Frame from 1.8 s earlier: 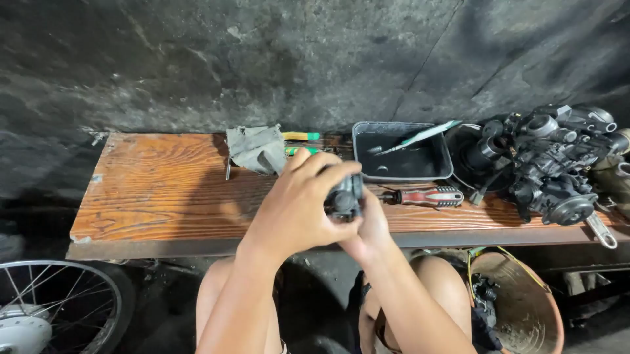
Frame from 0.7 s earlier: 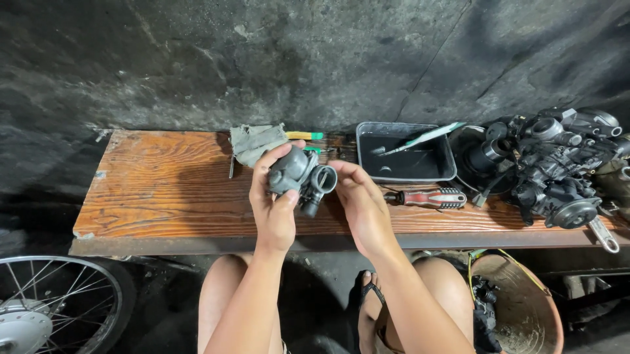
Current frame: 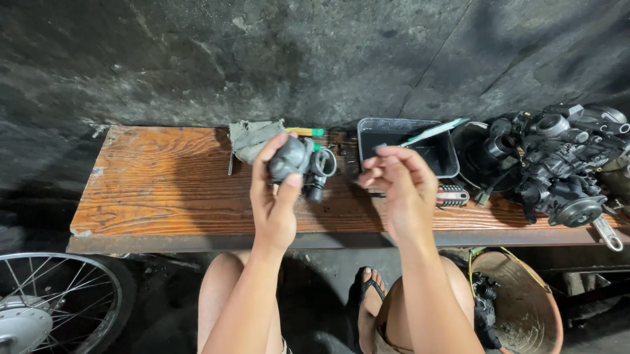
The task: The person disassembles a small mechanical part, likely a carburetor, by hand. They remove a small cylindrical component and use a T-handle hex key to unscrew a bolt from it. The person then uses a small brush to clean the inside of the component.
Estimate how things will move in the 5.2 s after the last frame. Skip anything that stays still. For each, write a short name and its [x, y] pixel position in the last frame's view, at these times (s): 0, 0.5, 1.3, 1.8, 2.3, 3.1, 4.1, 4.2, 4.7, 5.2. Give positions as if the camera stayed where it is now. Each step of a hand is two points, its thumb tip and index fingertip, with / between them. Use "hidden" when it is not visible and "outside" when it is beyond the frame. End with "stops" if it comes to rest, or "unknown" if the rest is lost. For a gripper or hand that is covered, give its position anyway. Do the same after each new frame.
grey metal carburetor body: [300, 166] [327, 176] [299, 166] [292, 164] [299, 164] [292, 165] [308, 169] [305, 168] [316, 173] [305, 190]
left hand: [296, 174]/[284, 137] [348, 193]/[340, 155] [266, 158]/[287, 137] [254, 155]/[276, 137] [268, 161]/[277, 136] [253, 157]/[275, 138] [296, 181]/[282, 140] [305, 180]/[283, 137] [328, 186]/[320, 151] [279, 199]/[294, 159]
right hand: [392, 158]/[380, 150] [396, 157]/[386, 151] [342, 188]/[345, 181] [376, 173]/[366, 166] [357, 204]/[355, 196] [343, 188]/[339, 183] [338, 183]/[339, 179] [340, 176]/[355, 176] [352, 172]/[350, 168] [360, 194]/[363, 178]

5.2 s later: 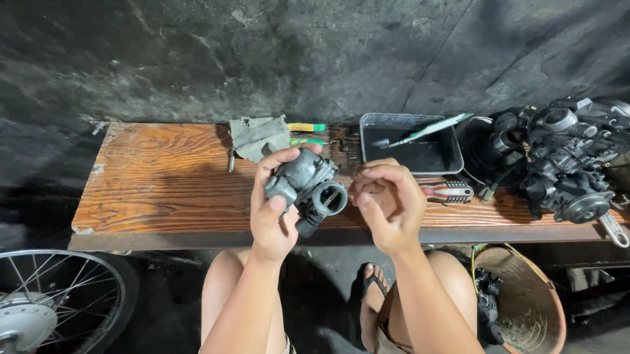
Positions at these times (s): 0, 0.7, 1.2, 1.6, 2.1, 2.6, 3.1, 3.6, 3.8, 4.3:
grey metal carburetor body: [307, 187] [320, 173] [354, 155] [361, 148] [358, 146] [352, 147] [325, 157] [318, 150] [327, 148] [331, 145]
left hand: [280, 197]/[295, 156] [288, 171]/[302, 144] [361, 191]/[349, 180] [353, 188]/[342, 173] [368, 192]/[346, 173] [352, 189]/[333, 167] [351, 190]/[297, 138] [336, 177]/[292, 139] [340, 172]/[288, 164] [342, 176]/[333, 168]
right hand: [363, 191]/[366, 174] [347, 183]/[344, 177] [365, 169]/[357, 173] [377, 170]/[372, 165] [376, 163]/[372, 157] [371, 163]/[365, 157] [363, 170]/[353, 157] [344, 175]/[336, 173] [347, 173]/[340, 173] [352, 175]/[345, 167]

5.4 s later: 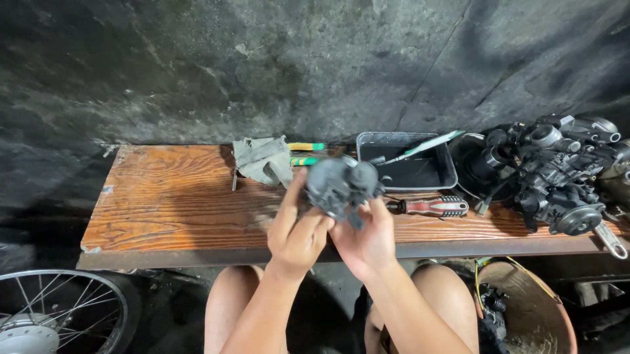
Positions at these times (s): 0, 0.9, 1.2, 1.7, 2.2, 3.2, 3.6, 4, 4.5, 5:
grey metal carburetor body: [341, 186] [337, 182] [329, 186] [327, 183] [307, 165] [307, 166] [314, 168] [315, 168] [304, 167] [308, 167]
left hand: [329, 208]/[328, 210] [327, 212]/[313, 158] [318, 211]/[308, 160] [321, 206]/[306, 163] [306, 181]/[301, 162] [317, 190]/[287, 164] [323, 192]/[287, 159] [325, 193]/[291, 161] [312, 190]/[281, 165] [317, 193]/[288, 169]
right hand: [361, 184]/[348, 195] [339, 206]/[353, 168] [330, 211]/[343, 171] [332, 208]/[343, 172] [340, 198]/[349, 187] [375, 186]/[376, 175] [359, 190]/[375, 175] [355, 188]/[370, 173] [343, 191]/[344, 181] [339, 188]/[340, 180]

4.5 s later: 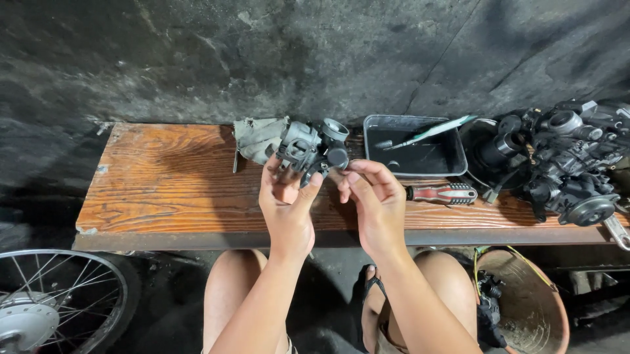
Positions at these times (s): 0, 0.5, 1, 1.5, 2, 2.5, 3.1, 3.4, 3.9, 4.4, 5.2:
grey metal carburetor body: [311, 149] [316, 150] [334, 150] [343, 148] [346, 143] [320, 143] [319, 144] [318, 142] [351, 154] [358, 151] [336, 167]
left hand: [320, 174]/[287, 147] [325, 177]/[294, 152] [337, 181]/[298, 182] [349, 189]/[319, 181] [350, 178]/[335, 173] [328, 174]/[327, 163] [327, 174]/[324, 169] [324, 172]/[322, 164] [333, 180]/[326, 184] [354, 188]/[334, 175] [340, 194]/[312, 146]
right hand: [351, 176]/[352, 166] [348, 172]/[348, 164] [354, 174]/[350, 175] [353, 179]/[355, 169] [360, 174]/[364, 166] [352, 179]/[348, 169] [342, 178]/[348, 176] [340, 182]/[349, 175] [344, 178]/[341, 173] [353, 176]/[349, 175] [348, 189]/[365, 146]

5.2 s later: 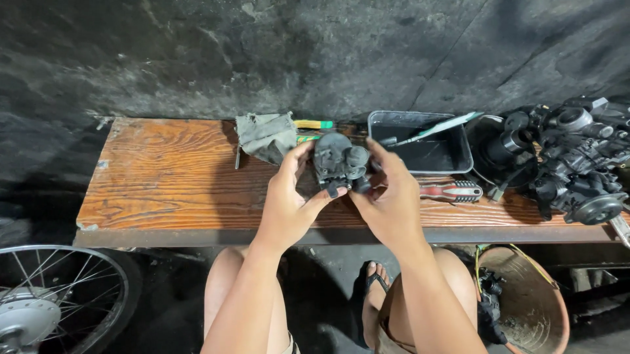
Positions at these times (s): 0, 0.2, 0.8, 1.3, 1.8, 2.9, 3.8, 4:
grey metal carburetor body: [341, 163] [340, 163] [322, 153] [305, 146] [306, 147] [302, 145] [323, 155] [324, 155]
left hand: [345, 191]/[317, 142] [344, 188]/[317, 136] [330, 175]/[309, 139] [306, 161]/[296, 140] [314, 162]/[298, 140] [305, 161]/[295, 147] [339, 178]/[293, 136] [342, 176]/[295, 138]
right hand: [353, 186]/[370, 142] [356, 181]/[359, 147] [360, 171]/[368, 146] [350, 174]/[355, 170] [343, 171]/[348, 166] [393, 171]/[383, 169] [415, 167]/[388, 159] [405, 165]/[384, 160]

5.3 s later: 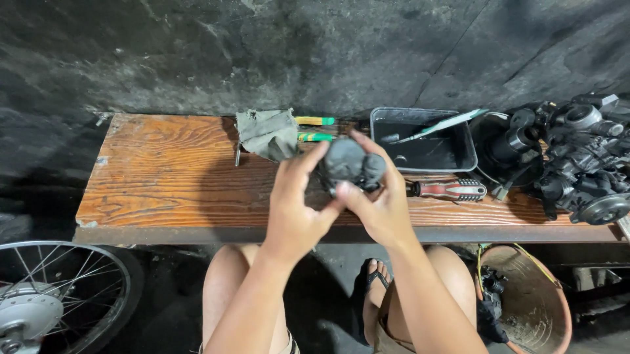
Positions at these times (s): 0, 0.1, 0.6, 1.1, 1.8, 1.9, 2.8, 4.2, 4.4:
grey metal carburetor body: [350, 166] [357, 166] [376, 166] [379, 161] [345, 166] [335, 170] [294, 160] stops
small dark cylindrical slide: hidden hidden hidden hidden hidden hidden [353, 186] [341, 179] [338, 181]
left hand: [346, 190]/[323, 142] [361, 196]/[326, 144] [366, 202]/[359, 193] [354, 192]/[352, 188] [349, 196]/[335, 134] [353, 188]/[325, 137] [321, 168]/[277, 137] [337, 178]/[337, 172] [329, 177]/[335, 171]
right hand: [336, 187]/[355, 134] [358, 174]/[361, 142] [409, 164]/[369, 143] [389, 158]/[378, 148] [338, 171]/[352, 140] [344, 170]/[347, 141] [348, 195]/[356, 182] [347, 186]/[360, 158] [340, 189]/[352, 158]

